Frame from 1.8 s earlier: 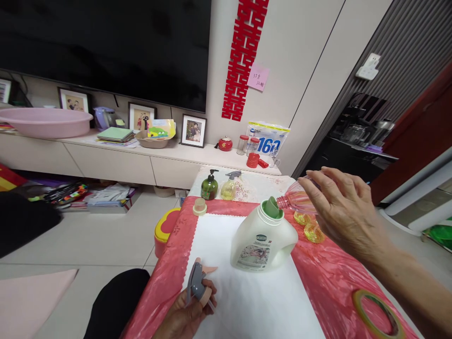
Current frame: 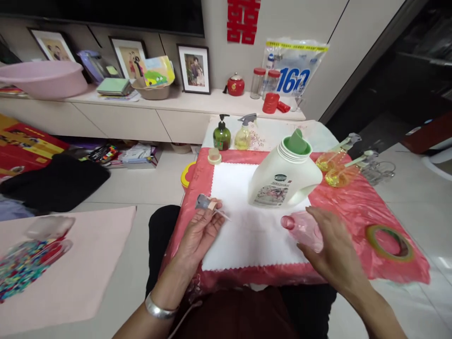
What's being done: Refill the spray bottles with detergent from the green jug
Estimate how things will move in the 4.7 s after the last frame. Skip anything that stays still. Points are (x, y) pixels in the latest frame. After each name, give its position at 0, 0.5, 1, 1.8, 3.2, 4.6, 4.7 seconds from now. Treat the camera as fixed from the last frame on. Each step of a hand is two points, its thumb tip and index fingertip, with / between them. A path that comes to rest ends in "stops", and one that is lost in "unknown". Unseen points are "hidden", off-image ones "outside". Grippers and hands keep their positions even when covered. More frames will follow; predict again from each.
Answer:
pink clear spray bottle: (305, 229) (280, 237) (260, 239) (258, 241) (253, 242) (253, 244) (252, 247)
grey and pink trigger spray head: (206, 202) (204, 203) (225, 220) (225, 219) (226, 223) (239, 221) (240, 227)
left hand: (214, 208)/(213, 203) (213, 209)/(212, 202) (241, 231)/(236, 217) (241, 231)/(237, 219) (240, 240)/(237, 222) (243, 234)/(240, 224) (245, 237)/(240, 225)
right hand: (304, 236)/(307, 212) (290, 247)/(283, 220) (264, 252)/(263, 220) (261, 254)/(261, 221) (251, 255)/(256, 220) stops

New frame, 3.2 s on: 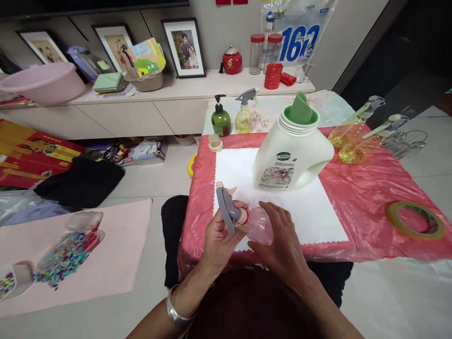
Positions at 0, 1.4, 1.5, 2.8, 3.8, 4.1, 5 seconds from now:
grey and pink trigger spray head: (228, 209) (240, 206) (241, 211) (232, 206) (228, 215) (227, 222) (254, 218)
left hand: (243, 225)/(240, 207) (245, 219)/(241, 209) (247, 222)/(242, 209) (241, 211)/(234, 202) (239, 224)/(242, 215) (240, 221)/(246, 210) (254, 215)/(256, 210)
right hand: (258, 238)/(260, 204) (256, 237)/(260, 207) (256, 238)/(259, 206) (255, 238)/(261, 206) (258, 239)/(263, 208) (252, 230)/(259, 203) (258, 217)/(245, 199)

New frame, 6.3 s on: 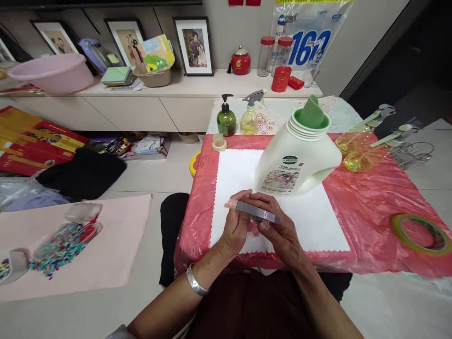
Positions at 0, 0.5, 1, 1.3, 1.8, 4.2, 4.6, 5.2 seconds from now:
pink clear spray bottle: (254, 225) (253, 224) (256, 223) (257, 222) (257, 221) (239, 134) stops
grey and pink trigger spray head: (254, 211) (257, 210) (261, 208) (263, 209) (265, 212) (245, 104) stops
left hand: (249, 207)/(250, 194) (250, 205)/(251, 195) (247, 206)/(250, 193) (252, 210)/(250, 193) (251, 211)/(250, 194) (246, 140)/(232, 122) (238, 188)/(242, 175) (233, 217)/(238, 205)
right hand: (260, 222)/(248, 202) (252, 225)/(248, 203) (253, 223)/(248, 206) (248, 220)/(253, 208) (251, 223)/(253, 207) unknown

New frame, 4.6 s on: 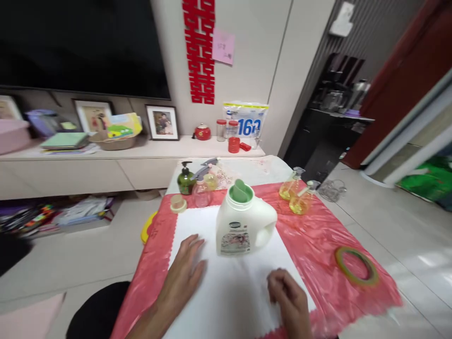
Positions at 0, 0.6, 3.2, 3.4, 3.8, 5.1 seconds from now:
yellow clear spray bottle: (301, 202) (305, 202) hidden (302, 235) (281, 190) (271, 185)
grey and pale green trigger spray head: (311, 186) (315, 186) (111, 267) (167, 276) stops
left hand: (200, 257)/(205, 240) (195, 303)/(200, 282) (133, 278)/(146, 257) (182, 282)/(184, 267) (176, 287)/(180, 270) (177, 287)/(180, 270)
right hand: (279, 271)/(279, 275) (304, 195)/(311, 195) unknown

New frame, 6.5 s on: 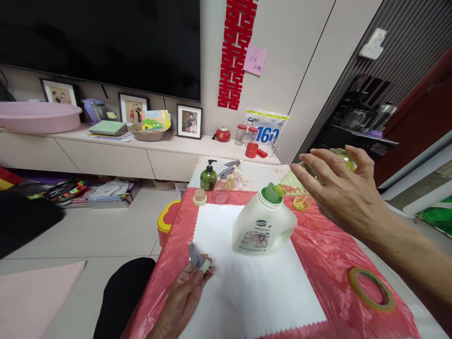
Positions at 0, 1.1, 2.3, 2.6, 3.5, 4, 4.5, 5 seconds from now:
yellow clear spray bottle: (311, 175) (268, 296) (248, 294) (241, 293) (231, 287) (231, 292) (237, 290) (239, 292)
grey and pale green trigger spray head: (198, 258) (170, 249) (158, 252) (188, 259) (215, 265) (232, 269) (241, 275) (244, 277)
left hand: (201, 270)/(202, 257) (179, 257)/(177, 245) (178, 268)/(169, 247) (204, 277)/(198, 255) (224, 281)/(227, 266) (233, 287)/(228, 271) (235, 291)/(232, 277) (231, 287)/(231, 276)
right hand: (321, 176)/(299, 169) (268, 311)/(266, 269) (246, 312)/(247, 268) (238, 314)/(240, 266) (228, 309)/(233, 260) (238, 287)/(231, 265) (237, 294)/(235, 271) (237, 292)/(233, 270)

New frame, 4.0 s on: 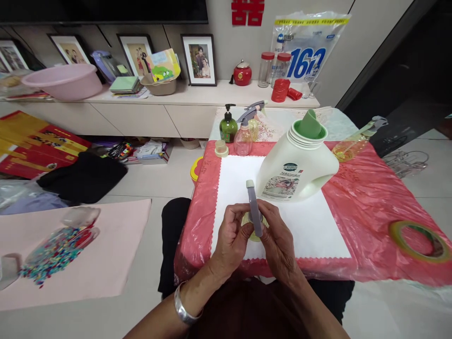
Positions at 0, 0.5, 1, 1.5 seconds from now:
grey and pale green trigger spray head: (254, 208) (263, 214) (266, 216) (265, 227)

